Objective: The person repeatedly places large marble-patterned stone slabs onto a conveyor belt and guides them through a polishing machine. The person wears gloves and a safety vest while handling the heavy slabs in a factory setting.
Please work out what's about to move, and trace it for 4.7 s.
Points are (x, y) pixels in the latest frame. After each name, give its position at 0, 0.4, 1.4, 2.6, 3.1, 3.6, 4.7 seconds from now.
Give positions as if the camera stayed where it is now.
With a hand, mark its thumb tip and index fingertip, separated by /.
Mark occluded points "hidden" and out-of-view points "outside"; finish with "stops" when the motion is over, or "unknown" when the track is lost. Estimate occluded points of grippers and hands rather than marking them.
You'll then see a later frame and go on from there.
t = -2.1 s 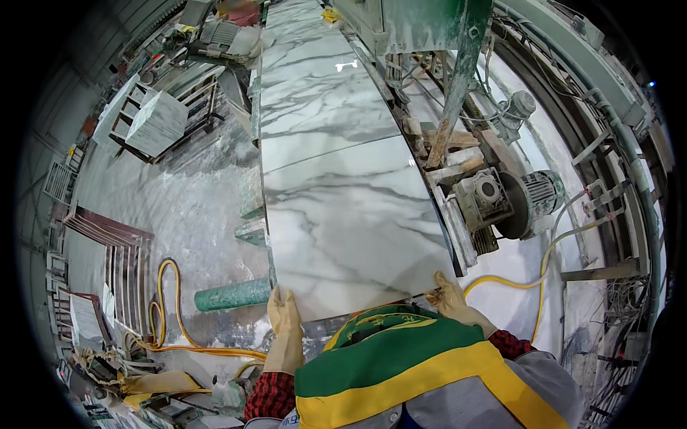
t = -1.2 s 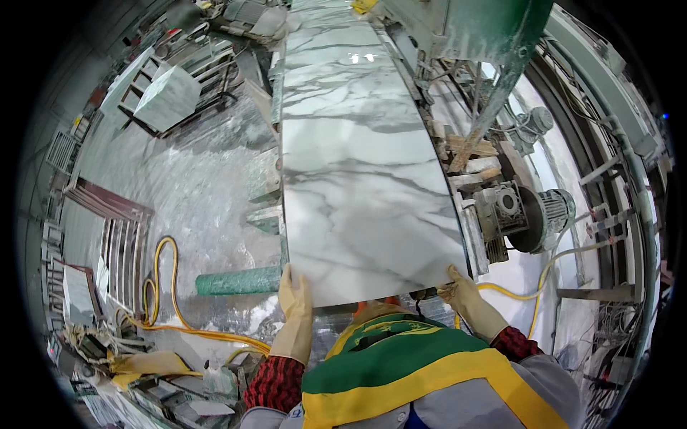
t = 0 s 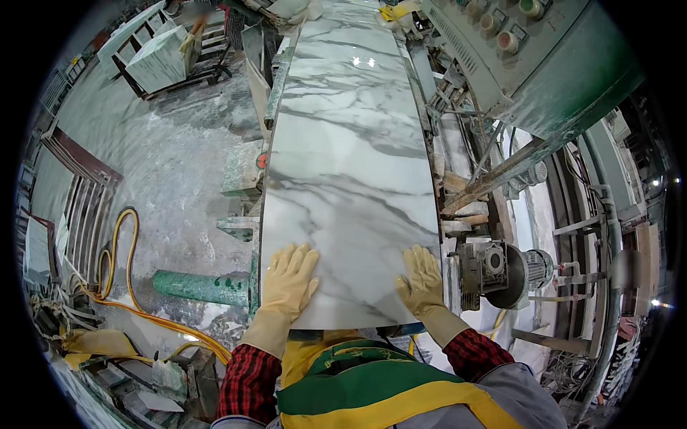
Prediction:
white marble slab with grey veins: (350, 236) (352, 243) (365, 240) (359, 221) (357, 217) (357, 208) (350, 192)
left hand: (316, 281)/(315, 253) (316, 272)/(316, 246) (320, 289)/(322, 267) (321, 280)/(323, 260) (321, 277)/(323, 255) (320, 273)/(322, 251) (320, 265)/(321, 245)
right hand: (399, 278)/(408, 252) (398, 271)/(407, 244) (396, 259)/(404, 235) (400, 251)/(407, 229) (400, 248)/(407, 225) (399, 243)/(406, 222) (401, 237)/(406, 215)

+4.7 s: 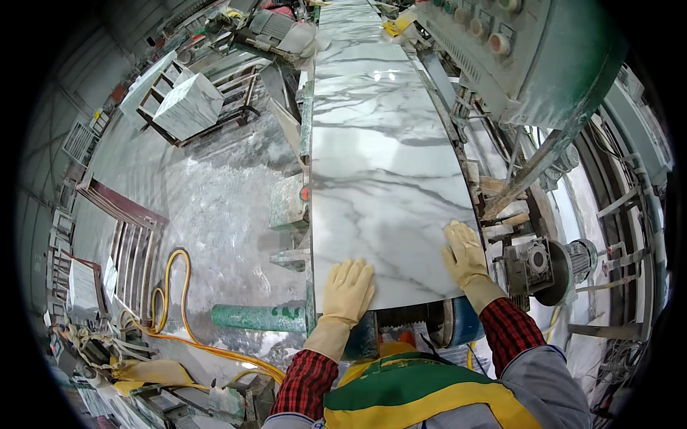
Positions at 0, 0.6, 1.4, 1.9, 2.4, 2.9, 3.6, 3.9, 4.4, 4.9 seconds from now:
white marble slab with grey veins: (389, 218) (384, 231) (401, 244) (382, 235) (378, 289) stops
left hand: (372, 287)/(371, 268) (366, 293)/(363, 275) outside outside outside outside outside outside outside outside
right hand: (446, 249)/(449, 228) (451, 239)/(449, 218) (325, 280)/(316, 266) (404, 247)/(391, 234) (387, 317)/(381, 302) outside outside outside outside outside

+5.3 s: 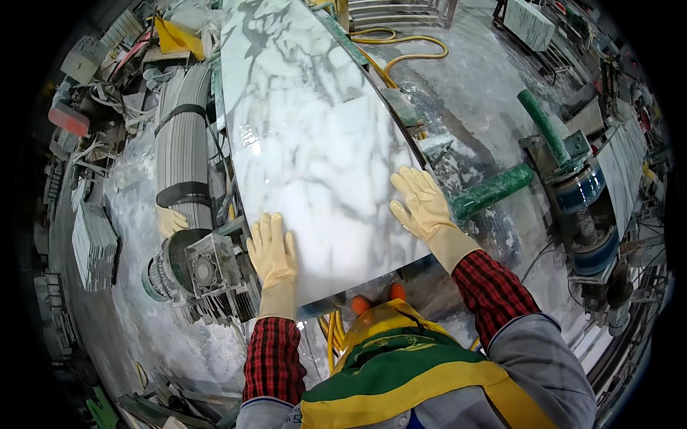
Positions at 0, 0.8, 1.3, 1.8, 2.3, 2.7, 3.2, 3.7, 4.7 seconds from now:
white marble slab with grey veins: (328, 195) (332, 204) (334, 210) (335, 213) (336, 214) (336, 215) (334, 220) (345, 219) (348, 219)
left hand: (288, 235)/(276, 217) (290, 239)/(279, 221) (293, 243)/(282, 224) (293, 246)/(282, 228) (294, 250)/(283, 232) (296, 253)/(284, 236) (295, 257)/(284, 238) (293, 261)/(282, 243) (299, 272)/(290, 253)
right hand: (396, 204)/(396, 177) (404, 205)/(401, 182) (407, 208)/(403, 185) (408, 211)/(405, 188) (409, 215)/(406, 192) (410, 218)/(407, 195) (411, 222)/(409, 198) (370, 261)/(368, 236) (412, 291)/(411, 302)

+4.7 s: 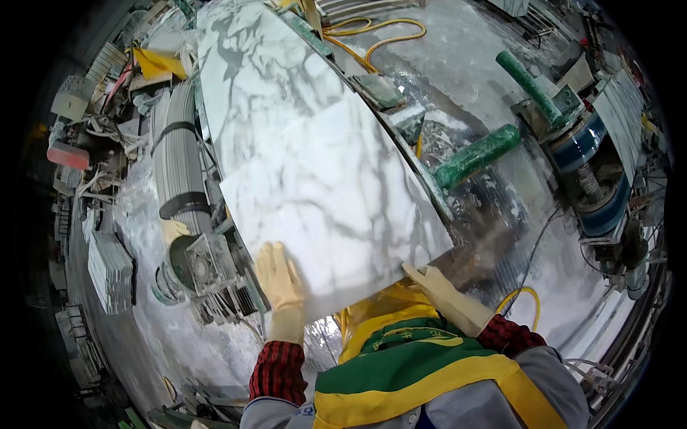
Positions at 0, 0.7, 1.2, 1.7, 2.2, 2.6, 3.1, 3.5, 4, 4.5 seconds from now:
white marble slab with grey veins: (331, 204) (338, 209) (365, 198) (554, 157) (574, 200) (576, 191) (585, 177) (588, 170) (594, 164) (591, 162)
left hand: (291, 262)/(280, 244) (263, 173)/(262, 152) (256, 176)/(243, 185) (452, 115)/(445, 131) (534, 142)/(520, 146) (547, 136)/(539, 145) (555, 128)/(546, 136) (547, 128)/(538, 137) (557, 125)/(548, 133) (551, 127)/(539, 133)
right hand: (407, 268)/(410, 280) (399, 271)/(410, 283) (415, 280)/(418, 256) (592, 200)/(588, 196) (606, 220)/(601, 225) (600, 224)/(594, 230) (591, 251)/(579, 257) (595, 238)/(584, 245) (602, 228)/(591, 235) (600, 227)/(592, 235)

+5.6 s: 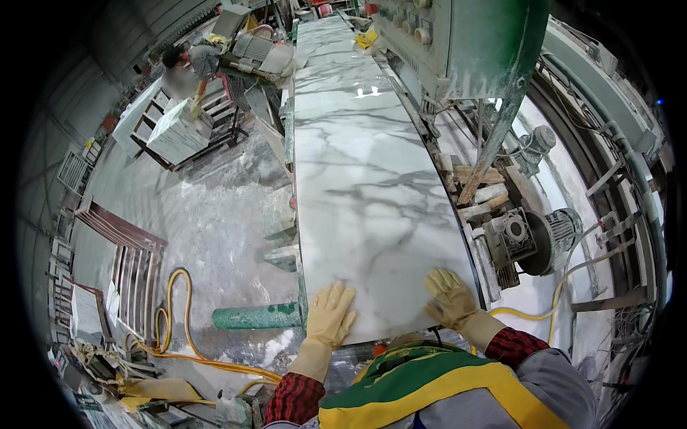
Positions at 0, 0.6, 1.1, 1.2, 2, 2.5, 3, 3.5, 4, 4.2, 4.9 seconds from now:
white marble slab with grey veins: (380, 247) (382, 250) (384, 248) (385, 247) (382, 236) (382, 237) (381, 238) (381, 235) (376, 228) (374, 227) (366, 215)
left hand: (353, 313)/(351, 290) (352, 301)/(349, 279) (365, 328)/(370, 293) (365, 327)/(370, 291) (353, 296)/(353, 277) (348, 294)/(347, 276) (322, 315)/(323, 299) (321, 310)/(328, 312) (329, 298)/(348, 310) (331, 299)/(348, 309) (344, 369)/(361, 373)
right hand: (427, 306)/(428, 280) (426, 294)/(426, 269) (419, 299)/(415, 272) (421, 293)/(413, 271) (384, 315)/(373, 291) (395, 306)/(383, 287) (457, 284)/(450, 272) (443, 302)/(440, 303) (417, 279)/(406, 293) (417, 276)/(402, 294) (437, 258)/(435, 241)

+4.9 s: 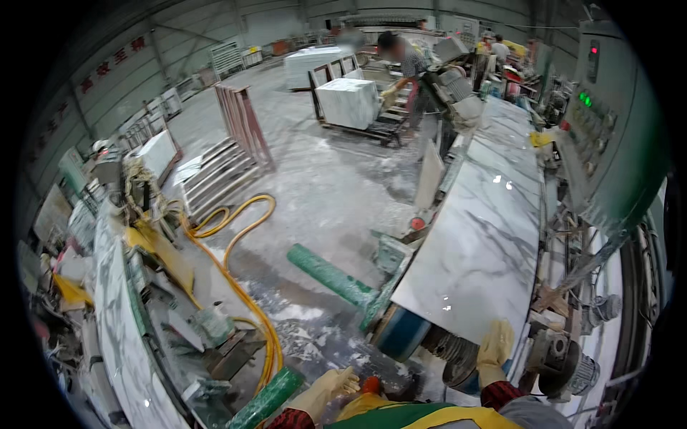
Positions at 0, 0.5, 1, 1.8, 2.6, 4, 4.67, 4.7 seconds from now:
white marble slab with grey veins: (140, 375) (140, 375) (140, 375) (172, 379) (189, 392) (209, 400) (214, 406) (214, 406)
left hand: (351, 367)/(357, 381) outside outside outside outside outside outside/(145, 423) outside/(145, 423)
right hand: (488, 335)/(496, 321) (482, 331)/(490, 315) (468, 342)/(476, 328) outside/(183, 419) (170, 412)/(161, 395) (182, 408)/(170, 395) stops

